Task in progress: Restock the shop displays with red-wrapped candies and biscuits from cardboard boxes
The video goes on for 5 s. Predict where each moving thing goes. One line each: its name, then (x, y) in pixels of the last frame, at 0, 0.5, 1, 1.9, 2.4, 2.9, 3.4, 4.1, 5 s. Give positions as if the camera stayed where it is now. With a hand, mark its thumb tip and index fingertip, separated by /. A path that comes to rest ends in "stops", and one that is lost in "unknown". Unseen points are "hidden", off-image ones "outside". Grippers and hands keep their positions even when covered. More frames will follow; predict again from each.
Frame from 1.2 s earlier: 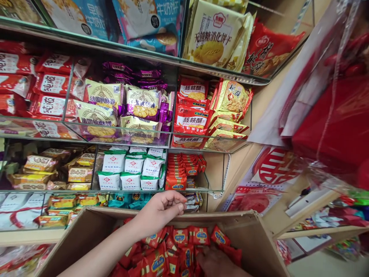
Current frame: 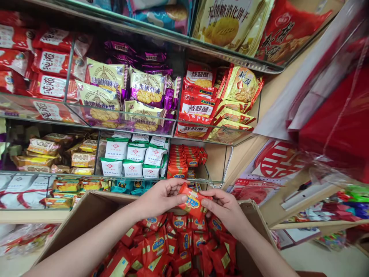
red-wrapped candy packet: (192, 202) (190, 198) (198, 162) (193, 165) stops
left hand: (189, 197)/(191, 189) (189, 206)/(189, 190) (185, 193)/(186, 191) (184, 195)/(186, 196) (184, 192)/(186, 194) (184, 193)/(186, 194) (184, 194)/(186, 194) (193, 211)/(197, 198) (186, 209)/(192, 185)
right hand: (202, 202)/(199, 197) (198, 202)/(201, 184) (200, 164)/(201, 157) (189, 170)/(198, 156) (190, 171)/(197, 155) (195, 209)/(197, 210) (217, 269)/(206, 252) (202, 192)/(197, 197) (209, 210)/(204, 204)

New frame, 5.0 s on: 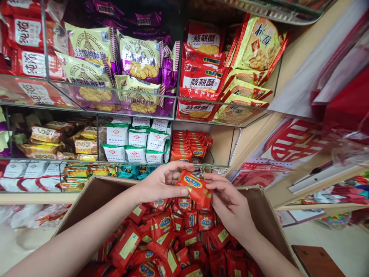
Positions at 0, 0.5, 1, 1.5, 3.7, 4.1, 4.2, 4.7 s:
red-wrapped candy packet: (194, 187) (196, 180) (207, 147) (201, 153) stops
red-wrapped candy packet: hidden hidden hidden hidden hidden hidden (209, 214) (196, 179)
left hand: (189, 192)/(195, 169) (190, 189)/(191, 160) (188, 180)/(190, 172) (188, 181)/(191, 177) (188, 181)/(190, 179) (190, 179)/(190, 176) (190, 178)/(193, 174) (192, 185)/(195, 171)
right hand: (213, 192)/(208, 187) (201, 189)/(209, 188) (205, 150)/(212, 143) (203, 160)/(205, 153) (207, 248)/(202, 240) (212, 251)/(207, 244) (212, 219)/(210, 219) (204, 175)/(198, 177)

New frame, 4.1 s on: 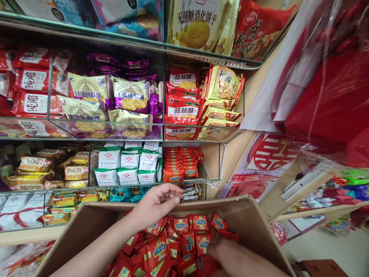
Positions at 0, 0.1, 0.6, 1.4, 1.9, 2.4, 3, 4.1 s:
red-wrapped candy packet: hidden (203, 233) (188, 197) (191, 174) stops
right hand: outside/(206, 270) (206, 239)/(204, 239) (195, 193)/(190, 195) (196, 175)/(190, 172) (189, 179)/(190, 162) (195, 182)/(200, 185) (218, 263)/(209, 247) (190, 214)/(192, 191)

